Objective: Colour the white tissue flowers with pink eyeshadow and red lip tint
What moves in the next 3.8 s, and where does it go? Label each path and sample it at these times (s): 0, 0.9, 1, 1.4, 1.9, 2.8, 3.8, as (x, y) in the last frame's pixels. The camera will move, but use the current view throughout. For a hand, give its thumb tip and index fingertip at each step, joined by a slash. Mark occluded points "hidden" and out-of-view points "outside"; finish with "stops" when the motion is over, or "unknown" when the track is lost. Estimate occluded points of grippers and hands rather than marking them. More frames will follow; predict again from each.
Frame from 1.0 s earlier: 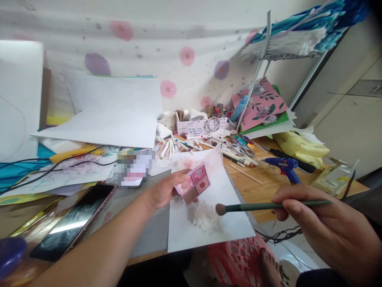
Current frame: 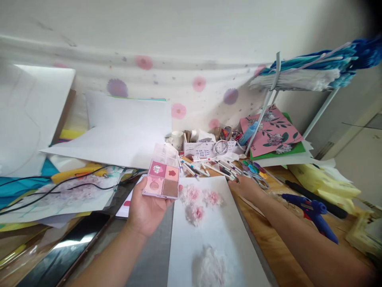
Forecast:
pink eyeshadow palette with clear lid: (163, 179) (158, 177) (162, 178) (181, 196) (191, 209) (194, 213) (161, 243)
green-handled makeup brush: (234, 178) (235, 167) (229, 161) (241, 168) (277, 230) (266, 239) (249, 220)
white paper sheet: (210, 235) (208, 222) (206, 210) stops
large white tissue flower: (213, 267) (210, 257) (205, 234) (206, 230) stops
small pink-tinted tissue flower: (191, 195) (190, 184) (189, 177) stops
small pink-tinted tissue flower: (212, 199) (209, 190) (207, 182) (204, 179) stops
small pink-tinted tissue flower: (196, 214) (193, 206) (191, 194) hidden hidden hidden (191, 192)
left hand: (150, 174)/(163, 167) (144, 174)/(157, 164) (149, 175)/(163, 166) (176, 186)/(187, 183) (184, 197)/(204, 198) (187, 202)/(205, 204) (149, 246)/(154, 223)
right hand: (228, 181)/(230, 181) (224, 170)/(224, 168) (219, 163)/(220, 161) (240, 154)/(234, 161) (277, 226)/(267, 227) (259, 242)/(250, 240) (263, 231)/(245, 230)

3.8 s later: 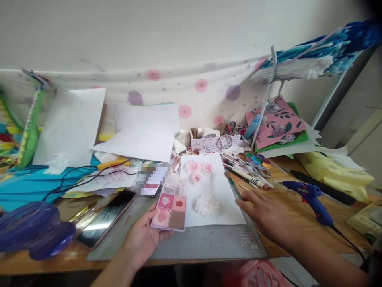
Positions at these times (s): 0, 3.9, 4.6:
pink eyeshadow palette with clear lid: (170, 210) (174, 217) (179, 209)
green-handled makeup brush: (240, 198) (231, 193) (237, 192)
left hand: (162, 209)/(165, 198) (163, 191)/(169, 187) (171, 183)/(172, 181)
right hand: (251, 206)/(237, 205) (236, 203)/(227, 197) (242, 203)/(235, 205)

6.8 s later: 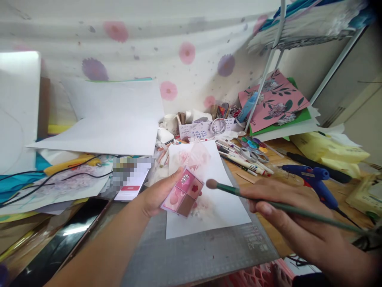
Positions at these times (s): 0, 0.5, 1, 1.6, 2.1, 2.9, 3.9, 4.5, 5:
green-handled makeup brush: (278, 205) (255, 220) (253, 230) (241, 231) (245, 244) (243, 221) (246, 243) (245, 240) (238, 211)
left hand: (184, 167)/(200, 177) (189, 171)/(203, 192) (191, 172)/(204, 192) (191, 172)/(203, 191) (191, 172)/(203, 192) (191, 172)/(202, 190) (192, 173)/(202, 193) (191, 173)/(201, 191) (188, 170)/(198, 181)
right hand: (257, 200)/(246, 194) (232, 216)/(215, 209) (231, 222)/(217, 218) (229, 226)/(217, 220) (227, 236)/(214, 229) (231, 218)/(218, 212) (225, 232)/(214, 224) (226, 226)/(214, 218) (227, 207)/(220, 207)

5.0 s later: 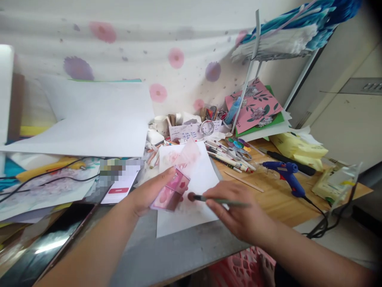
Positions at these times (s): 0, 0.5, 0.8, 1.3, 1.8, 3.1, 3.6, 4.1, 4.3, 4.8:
green-handled makeup brush: (221, 201) (210, 187) (204, 190) (216, 197) (221, 204) (215, 198) (223, 206) (224, 209) (225, 213) (224, 209)
right hand: (212, 198)/(206, 199) (200, 187)/(201, 200) (194, 189)/(196, 205) (208, 197)/(201, 202) (208, 203)/(199, 205) (208, 200)/(200, 199) (208, 201)/(199, 199) (206, 203)/(197, 202) (206, 206)/(196, 203) (206, 203)/(197, 205)

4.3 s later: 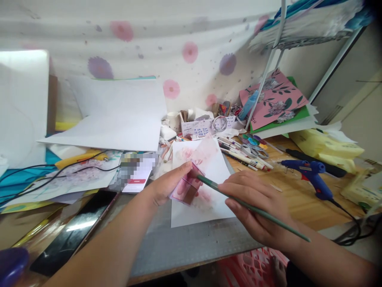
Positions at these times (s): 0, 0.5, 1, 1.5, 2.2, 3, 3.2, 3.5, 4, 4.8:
pink eyeshadow palette with clear lid: (188, 184) (188, 184) (188, 184) (188, 183) (188, 186) (182, 178) (182, 178) (182, 179) (188, 186) (190, 187)
green-handled makeup brush: (246, 206) (244, 202) (252, 208) (251, 202) (250, 208) (230, 189) (223, 186) (229, 183) (245, 189) (252, 201)
left hand: (191, 160)/(202, 178) (191, 160)/(203, 179) (191, 161)/(204, 177) (192, 160)/(205, 177) (193, 161)/(204, 181) (187, 156)/(198, 167) (188, 157)/(199, 167) (188, 156)/(199, 167) (191, 161)/(203, 175) (195, 162)/(206, 182)
right hand: (225, 199)/(215, 195) (225, 196)/(216, 197) (230, 200)/(222, 203) (231, 197)/(223, 198) (229, 201)/(217, 199) (217, 189)/(218, 200) (215, 186)/(217, 198) (223, 181)/(222, 191) (234, 188)/(225, 189) (231, 198)/(221, 198)

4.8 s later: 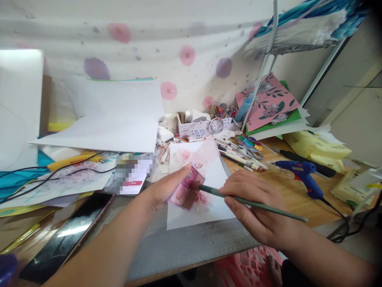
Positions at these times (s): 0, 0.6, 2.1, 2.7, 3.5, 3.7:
pink eyeshadow palette with clear lid: (187, 188) (183, 181) hidden (184, 187) stops
green-handled makeup brush: (246, 202) (231, 186) (235, 198) (242, 199) (231, 199) (240, 198)
left hand: (192, 164)/(203, 184) (188, 160)/(198, 169) unknown
right hand: (227, 199)/(217, 199) (221, 186)/(219, 195) (226, 198)/(218, 201) (227, 195)/(218, 195) (226, 201)/(217, 202) (227, 196)/(219, 197)

